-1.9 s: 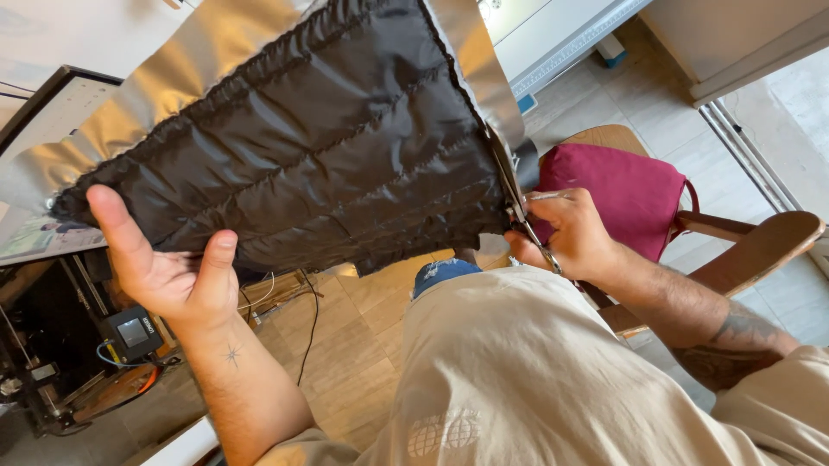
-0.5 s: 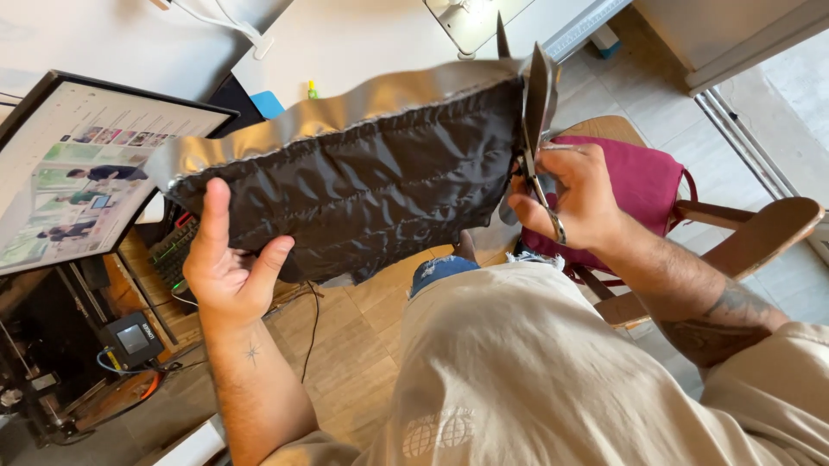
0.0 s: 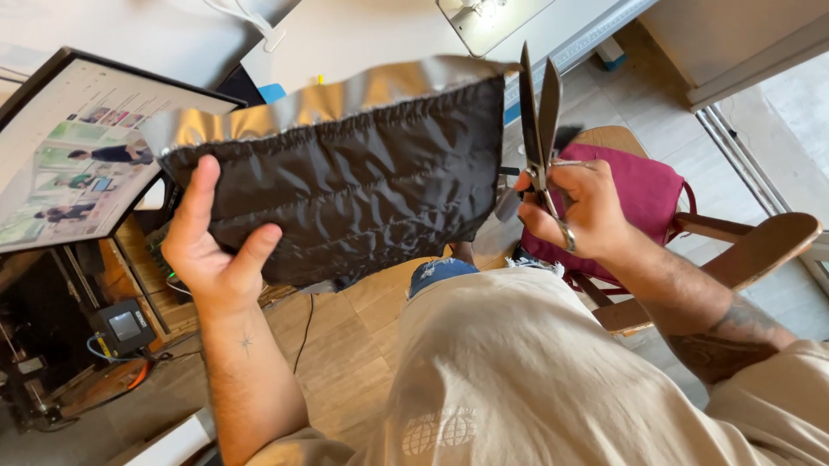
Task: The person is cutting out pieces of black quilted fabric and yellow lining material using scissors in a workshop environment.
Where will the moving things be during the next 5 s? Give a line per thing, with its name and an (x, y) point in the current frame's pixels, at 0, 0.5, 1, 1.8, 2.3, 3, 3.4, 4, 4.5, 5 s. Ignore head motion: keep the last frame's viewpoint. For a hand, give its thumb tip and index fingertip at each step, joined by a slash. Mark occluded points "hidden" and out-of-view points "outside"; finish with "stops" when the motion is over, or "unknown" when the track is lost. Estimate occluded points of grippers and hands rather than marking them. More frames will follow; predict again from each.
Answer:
black quilted fabric panel with silver backing: (350, 181) (339, 237) (359, 232) (372, 229) (382, 221) (397, 215) (409, 216) (432, 222) (442, 228) (406, 228)
large metal scissors: (539, 168) (552, 192) (551, 197) (544, 208) (543, 204) (528, 208) (508, 195) (501, 189) (498, 180) (543, 123)
left hand: (271, 227)/(201, 166) (266, 240)/(228, 164) (294, 245)/(268, 168) (311, 240)/(302, 163) (330, 239)/(317, 152) (368, 235)/(359, 137) (382, 226)/(376, 195) (406, 229)/(416, 197) (420, 232)/(438, 199) (378, 224)/(386, 188)
right hand: (513, 211)/(527, 204) (562, 231)/(552, 213) (562, 223)/(591, 213) (557, 232)/(576, 222) (543, 229)/(567, 218) (522, 238)/(535, 223) (513, 235)/(502, 199) (504, 219)/(535, 203) (505, 211)/(536, 194) (531, 163)/(540, 150)

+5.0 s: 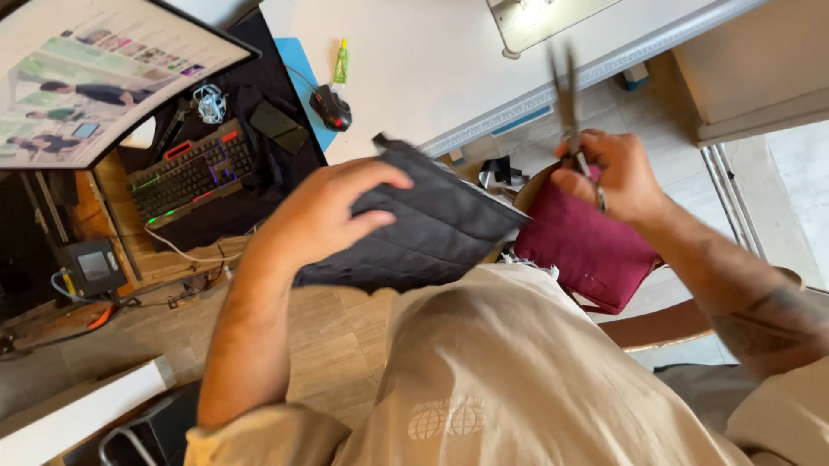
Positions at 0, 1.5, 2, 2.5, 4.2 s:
black quilted fabric panel with silver backing: (421, 227) (492, 45) hidden hidden hidden
large metal scissors: (574, 142) (476, 398) (471, 435) outside outside
left hand: (392, 216)/(408, 182) (469, 92)/(471, 50) unknown
right hand: (554, 181)/(564, 168) (450, 391)/(457, 398) (454, 420)/(457, 424) (436, 445)/(431, 446) outside

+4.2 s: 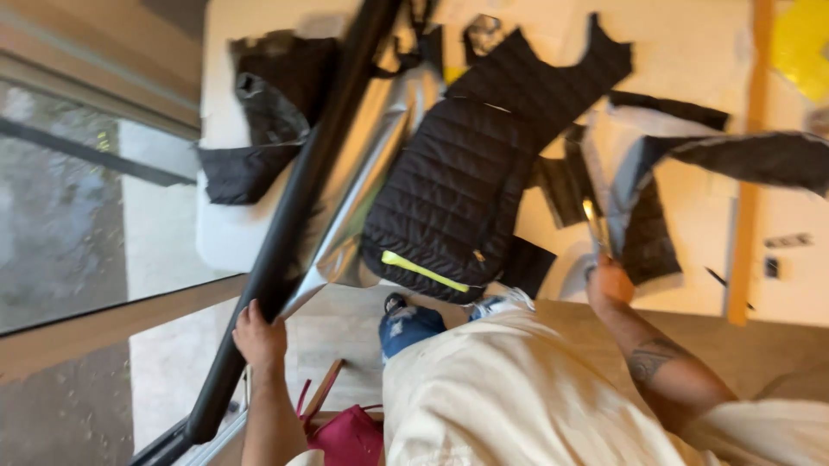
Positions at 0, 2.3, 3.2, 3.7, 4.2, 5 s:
large metal scissors: (597, 233) (591, 257) (591, 257) hidden hidden hidden
yellow quilted fabric square: (803, 54) (793, 39) (495, 422) outside outside outside
left hand: (277, 319)/(250, 300) (466, 407)/(441, 391) (476, 450)/(465, 419) outside outside outside
right hand: (598, 273)/(601, 263) (818, 54)/(828, 49) outside outside outside outside

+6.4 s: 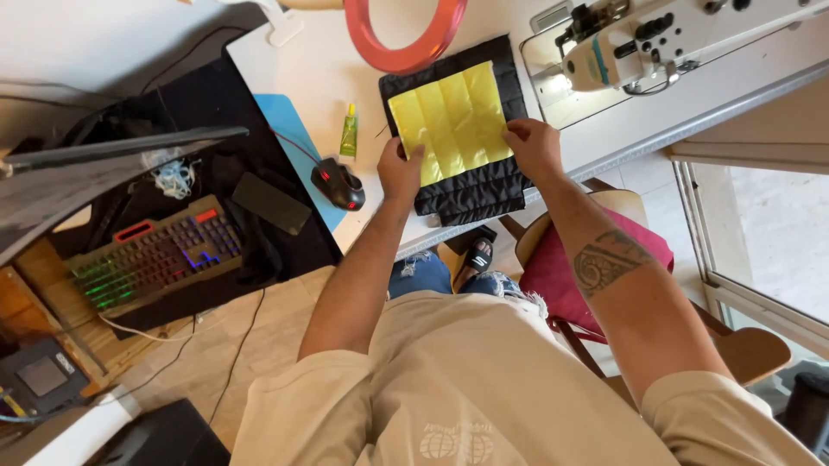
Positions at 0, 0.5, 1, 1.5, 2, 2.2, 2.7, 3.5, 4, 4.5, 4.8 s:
black quilted fabric panel with silver backing: (457, 136) (460, 139) (450, 147) (450, 147) (450, 147) (450, 147) (450, 147) (470, 139) (458, 161) (446, 167) (446, 167)
yellow quilted fabric square: (451, 123) (453, 132) (459, 120) (465, 166) (443, 130) (443, 130) (443, 130) (466, 133) (457, 145) (467, 139) (447, 153)
wooden chair with magenta cushion: (596, 272) (596, 272) (596, 272) (596, 272) (600, 268) (596, 264) (602, 254) (615, 261) (615, 261) (597, 289) (612, 285)
left hand: (423, 146)/(408, 139) (416, 182)/(396, 159) (431, 161)/(404, 141) (431, 194)/(408, 176) (436, 243)/(413, 221) (435, 263)/(417, 240) (430, 280)/(428, 236) (461, 255)/(437, 212) (431, 229)/(409, 208) (422, 162)/(410, 142) (424, 200)/(400, 176)
right hand: (506, 134)/(511, 123) (512, 202)/(515, 189) (512, 244)/(516, 215) (504, 274)/(503, 244) (531, 283)/(529, 257) (560, 305)/(558, 296) (583, 268)/(588, 256) (510, 166)/(499, 143) (535, 202)/(528, 184) (564, 266)/(559, 251) (572, 248)/(565, 239)

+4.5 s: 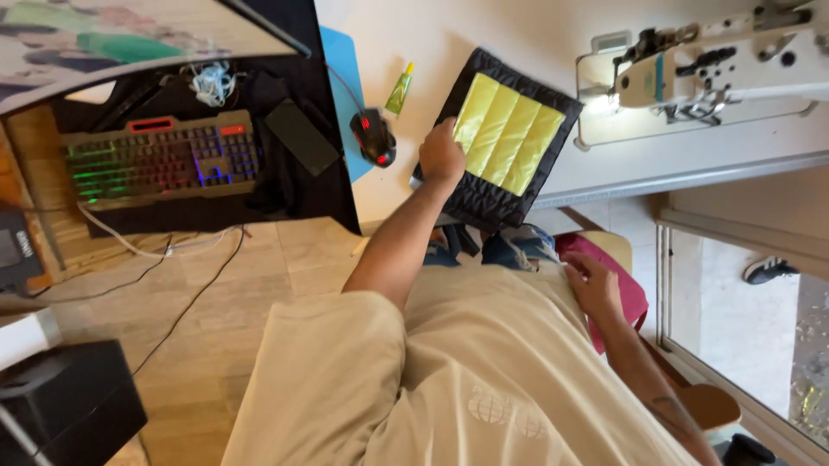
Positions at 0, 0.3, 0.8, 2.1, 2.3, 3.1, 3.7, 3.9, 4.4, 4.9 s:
black quilted fabric panel with silver backing: (501, 140) (501, 140) (501, 140) (511, 168) (505, 163) (498, 157) stops
yellow quilted fabric square: (508, 133) (495, 133) (495, 133) (524, 155) (519, 151) (524, 145) stops
wooden chair with magenta cushion: (606, 285) (624, 280) hidden hidden hidden hidden hidden hidden hidden hidden
left hand: (458, 145)/(453, 123) (457, 176)/(446, 143) (474, 267)/(460, 249) (535, 177)/(515, 139) (520, 166)/(506, 132) (565, 156)/(538, 114) (558, 154)/(538, 124) stops
right hand: (566, 272)/(564, 258) (580, 254)/(575, 245) (563, 193)/(558, 165) (550, 202)/(541, 165) (552, 210)/(544, 174) (563, 166)/(563, 154) (561, 176)/(557, 156) stops

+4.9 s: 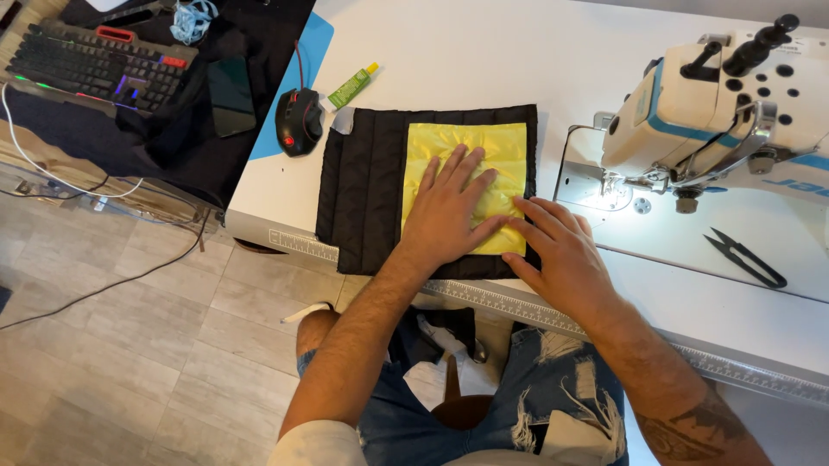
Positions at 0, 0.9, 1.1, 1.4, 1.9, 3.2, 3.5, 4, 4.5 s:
yellow quilted fabric square: (466, 188) (466, 188) (466, 188) (466, 188) (466, 188) (460, 210) (448, 143) (103, 431) outside
left hand: (509, 221)/(495, 173) (509, 219)/(495, 171) (509, 220)/(493, 172) (512, 215)/(497, 172) (354, 389)/(354, 367) (330, 418)/(319, 400) (261, 465)/(251, 452) outside outside
right hand: (505, 255)/(506, 222) (505, 255)/(507, 220) (513, 242)/(531, 205) (497, 255)/(526, 196) (486, 315)/(471, 236) (492, 216)/(516, 153) (465, 140)/(481, 125) (68, 397)/(69, 390) outside

